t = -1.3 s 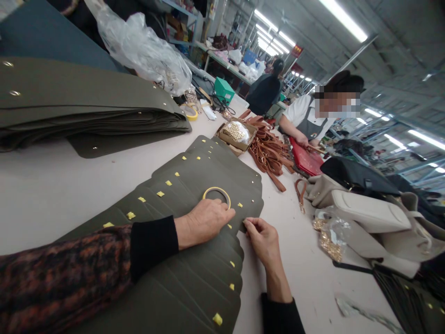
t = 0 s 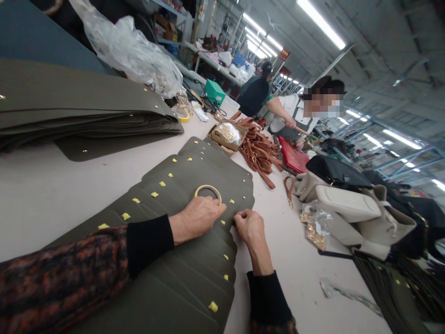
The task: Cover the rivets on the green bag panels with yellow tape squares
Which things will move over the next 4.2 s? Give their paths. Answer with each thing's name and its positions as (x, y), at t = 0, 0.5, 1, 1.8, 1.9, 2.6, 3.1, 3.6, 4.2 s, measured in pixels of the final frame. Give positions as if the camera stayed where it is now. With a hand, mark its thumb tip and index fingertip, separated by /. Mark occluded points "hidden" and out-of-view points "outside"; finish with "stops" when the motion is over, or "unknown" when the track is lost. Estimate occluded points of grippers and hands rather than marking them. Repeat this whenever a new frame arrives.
yellow tape roll: (208, 197) (214, 200) (218, 201) (209, 196) (208, 197) (208, 197) (207, 193) (148, 158) (151, 160)
stack of taped green bag panels: (172, 250) (172, 250) (172, 250) (172, 250) (172, 250) (172, 250) (172, 250) (168, 235) (168, 233)
yellow tape square: hidden hidden (232, 212) (245, 199) stops
left hand: (214, 213)/(218, 215) (224, 212)/(229, 212) (227, 218)/(236, 206) (218, 211)/(220, 214) (216, 212)/(218, 214) (216, 213)/(218, 215) (212, 203)/(217, 206) (166, 168)/(165, 162) (167, 172)/(166, 162)
right hand: (240, 217)/(235, 221) (245, 218)/(240, 213) (235, 219)/(229, 218) (247, 198)/(246, 201) (247, 196)/(245, 200) (245, 198)/(241, 199) (249, 196)/(249, 195) (249, 203)/(252, 198) (248, 198)/(252, 194)

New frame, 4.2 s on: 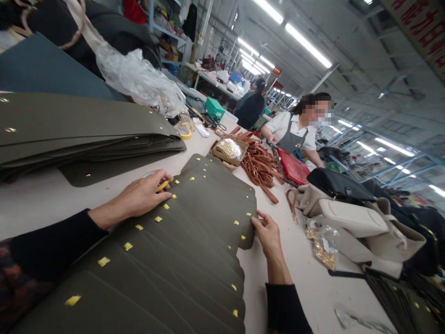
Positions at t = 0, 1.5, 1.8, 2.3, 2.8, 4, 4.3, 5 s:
yellow tape roll: (156, 182) (187, 186) (185, 190) (181, 189) (172, 194) (72, 190) (68, 231) (72, 243)
stack of taped green bag panels: (172, 262) (175, 261) (171, 267) (162, 276) (159, 279) (193, 278) (203, 277) (192, 294)
left hand: (172, 194)/(170, 182) (191, 228)/(198, 205) (191, 226)/(199, 204) (188, 213)/(195, 200) (177, 219)/(187, 205) (101, 204)/(101, 185) (36, 274)/(112, 213) outside/(114, 225)
right hand: (254, 217)/(257, 211) (209, 227)/(214, 211) (222, 225)/(224, 221) (208, 225)/(214, 208) (204, 227)/(203, 220) unknown

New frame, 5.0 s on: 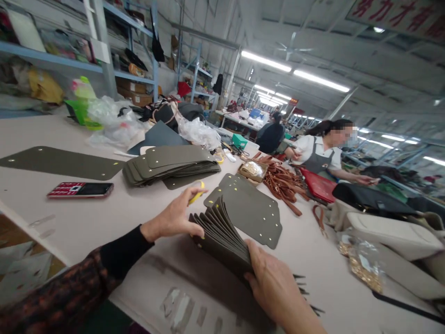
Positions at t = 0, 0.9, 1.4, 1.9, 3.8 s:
yellow tape roll: (197, 194) (234, 214) (236, 214) (237, 213) (216, 209)
stack of taped green bag panels: (233, 252) (242, 255) (245, 259) (247, 256) (230, 268)
left hand: (207, 236)/(207, 191) (231, 253)/(247, 235) unknown
right hand: (256, 274)/(244, 247) (271, 296)/(309, 277) (262, 300)/(309, 268) (268, 305)/(283, 279) (257, 301)/(264, 302)

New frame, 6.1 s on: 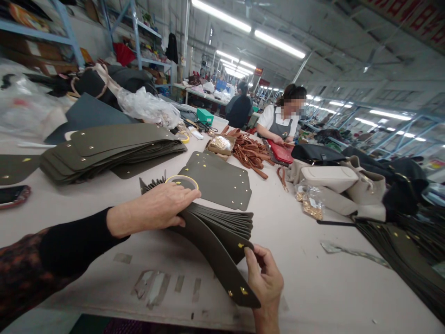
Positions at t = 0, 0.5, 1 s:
right hand: (250, 252)/(249, 250) (233, 265)/(265, 242) (237, 254)/(252, 236)

